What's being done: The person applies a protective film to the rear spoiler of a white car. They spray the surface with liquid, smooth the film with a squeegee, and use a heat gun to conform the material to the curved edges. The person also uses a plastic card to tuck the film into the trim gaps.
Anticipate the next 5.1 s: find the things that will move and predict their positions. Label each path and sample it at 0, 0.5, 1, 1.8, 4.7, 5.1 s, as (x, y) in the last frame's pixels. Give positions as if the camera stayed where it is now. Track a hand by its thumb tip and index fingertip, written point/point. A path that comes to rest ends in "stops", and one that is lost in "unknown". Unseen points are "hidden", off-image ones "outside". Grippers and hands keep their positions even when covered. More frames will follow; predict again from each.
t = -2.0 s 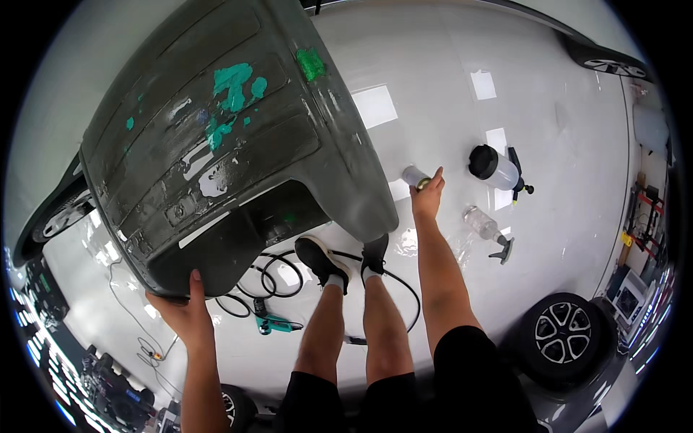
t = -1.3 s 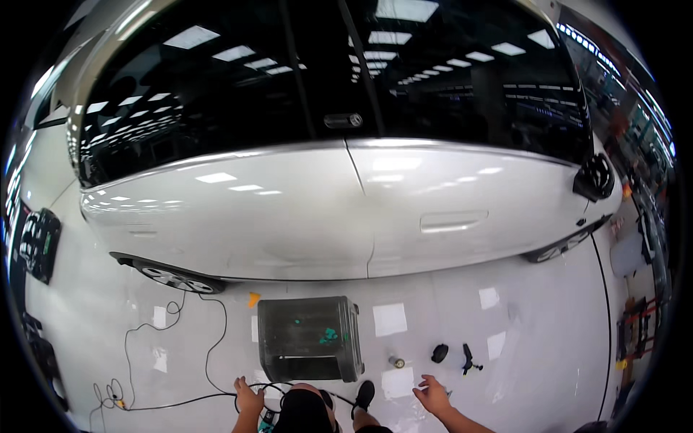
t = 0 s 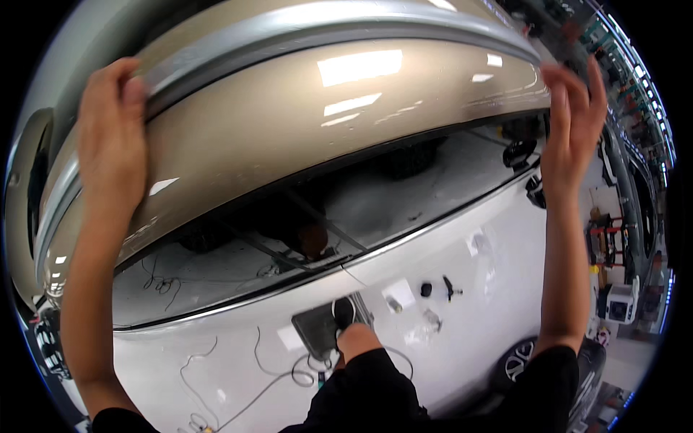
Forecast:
left hand: (133, 76)/(130, 63) (112, 102)/(114, 84) (131, 70)/(136, 54) (125, 212)/(114, 174) (160, 150)/(168, 112) (165, 142)/(158, 120)
right hand: (561, 88)/(577, 58) outside outside/(491, 8) outside unknown

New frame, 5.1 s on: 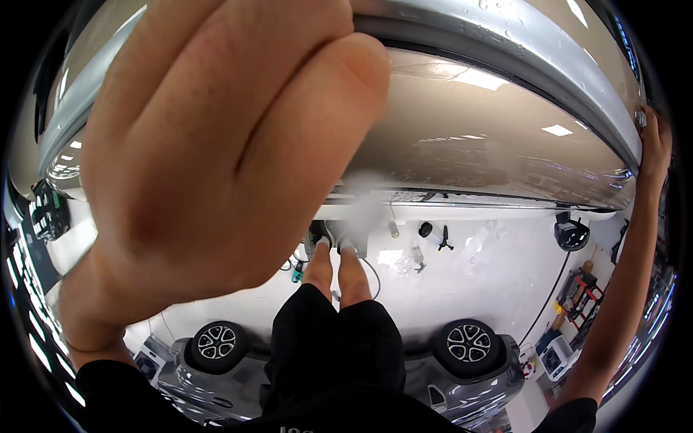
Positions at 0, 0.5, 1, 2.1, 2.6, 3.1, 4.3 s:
left hand: (326, 84)/(345, 63) (329, 88)/(340, 77) (351, 209)/(367, 188) (314, 83)/(322, 67) (319, 104)/(334, 101) (324, 118)/(356, 99) (311, 137)/(339, 118)

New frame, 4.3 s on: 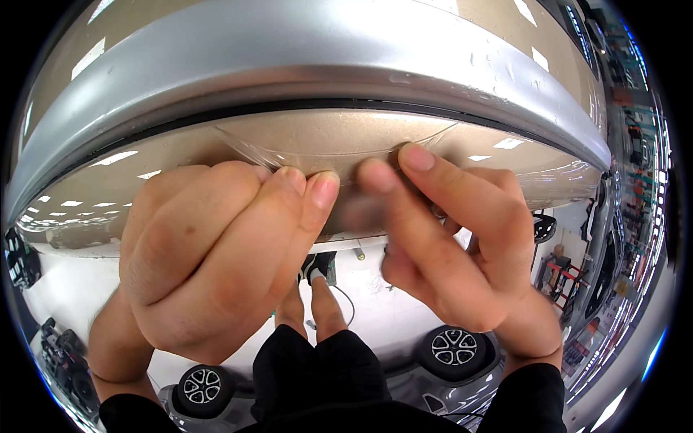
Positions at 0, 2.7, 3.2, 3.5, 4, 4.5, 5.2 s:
clear spray bottle with gray trigger: (389, 280) (389, 280) (389, 280) (389, 280) (402, 279) (429, 319) (518, 327)
right hand: (424, 210)/(382, 174) (378, 362)/(382, 363) (381, 349)/(386, 341) (401, 310)/(401, 301) (393, 293)/(396, 291) (422, 326)/(423, 314) (536, 376)/(544, 339)

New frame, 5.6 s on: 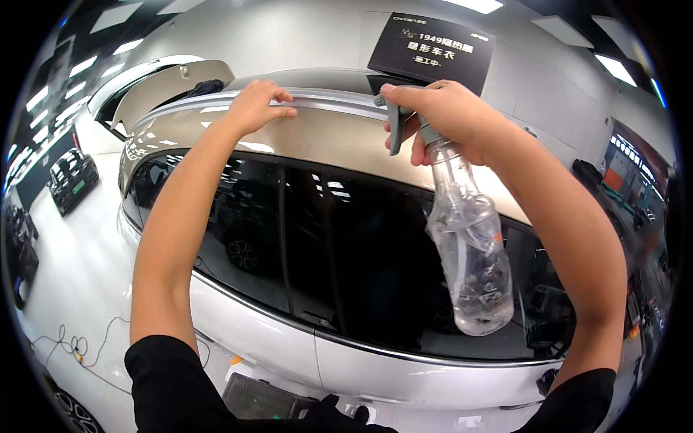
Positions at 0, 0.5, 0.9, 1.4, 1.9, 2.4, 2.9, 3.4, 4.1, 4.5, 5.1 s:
clear spray bottle with gray trigger: (468, 233) (442, 195) (425, 190) (434, 196) (442, 193) (438, 188) (442, 186) (435, 182) (426, 182) (434, 183) (281, 285)
left hand: (289, 112)/(286, 99) (292, 112)/(285, 109) (298, 112)/(308, 99) (308, 112)/(313, 102) (304, 113)/(309, 110) (299, 113)/(303, 106) (304, 114)/(306, 108) (298, 113)/(301, 105) (296, 109)/(300, 104) (299, 105)/(300, 102) (285, 285)/(294, 234)
right hand: (385, 92)/(398, 128) (317, 86)/(334, 110) (307, 86)/(325, 111) (315, 88)/(332, 109) (312, 96)/(332, 115) (307, 90)/(326, 113) (308, 92)/(326, 112) (296, 90)/(319, 112) (293, 89)/(313, 107) (301, 93)/(322, 112) (250, 143)/(264, 162)

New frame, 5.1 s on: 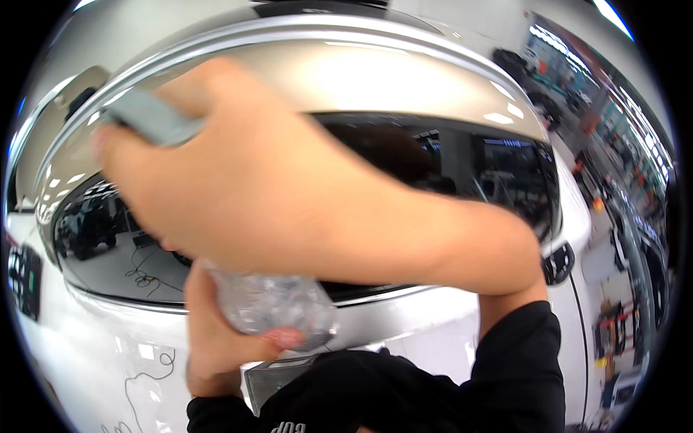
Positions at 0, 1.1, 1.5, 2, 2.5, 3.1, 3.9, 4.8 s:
clear spray bottle with gray trigger: (260, 294) (283, 401) (315, 420) (251, 401) (181, 387) (145, 337) (72, 294) (137, 379)
green squeegee card: hidden hidden hidden (609, 193) (228, 78) (279, 69) outside (210, 94)
left hand: (297, 340)/(254, 241) outside/(311, 328) outside/(338, 391) outside/(245, 391) (163, 399)/(164, 365) (127, 346)/(135, 325) (118, 328)/(121, 309) (127, 390)/(123, 368)
right hand: (111, 152)/(156, 165) (414, 395)/(411, 398) (437, 405)/(440, 407) (608, 194)/(601, 172) (276, 63)/(235, 54) (298, 47)/(278, 29) (267, 0)/outside (255, 65)/(214, 63)

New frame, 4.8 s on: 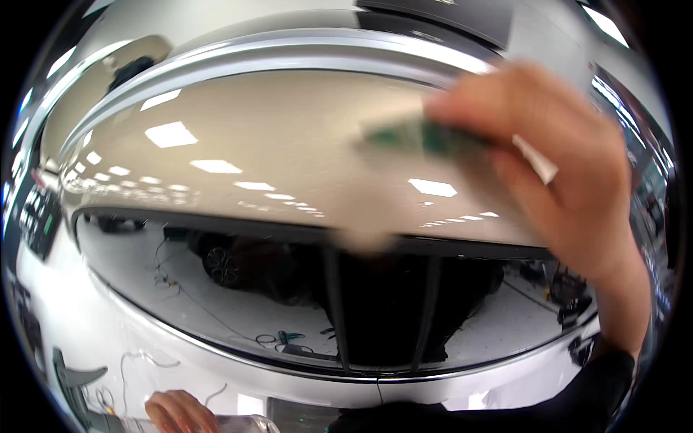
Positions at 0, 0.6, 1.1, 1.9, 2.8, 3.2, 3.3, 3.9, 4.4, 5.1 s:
dark gray plastic step stool: (303, 417) (303, 417) (303, 417) (303, 417) outside (270, 414) (258, 410) (260, 406) (260, 408) (290, 418)
clear spray bottle with gray trigger: (179, 425) outside outside outside outside (376, 431) (363, 425) (355, 411) stops
green squeegee card: (422, 137) (496, 380) hidden hidden hidden hidden hidden hidden hidden hidden
right hand: (502, 132)/(456, 101) (498, 389)/(492, 373) outside outside outside outside (367, 427)/(370, 428) (369, 432)/(379, 427) outside outside

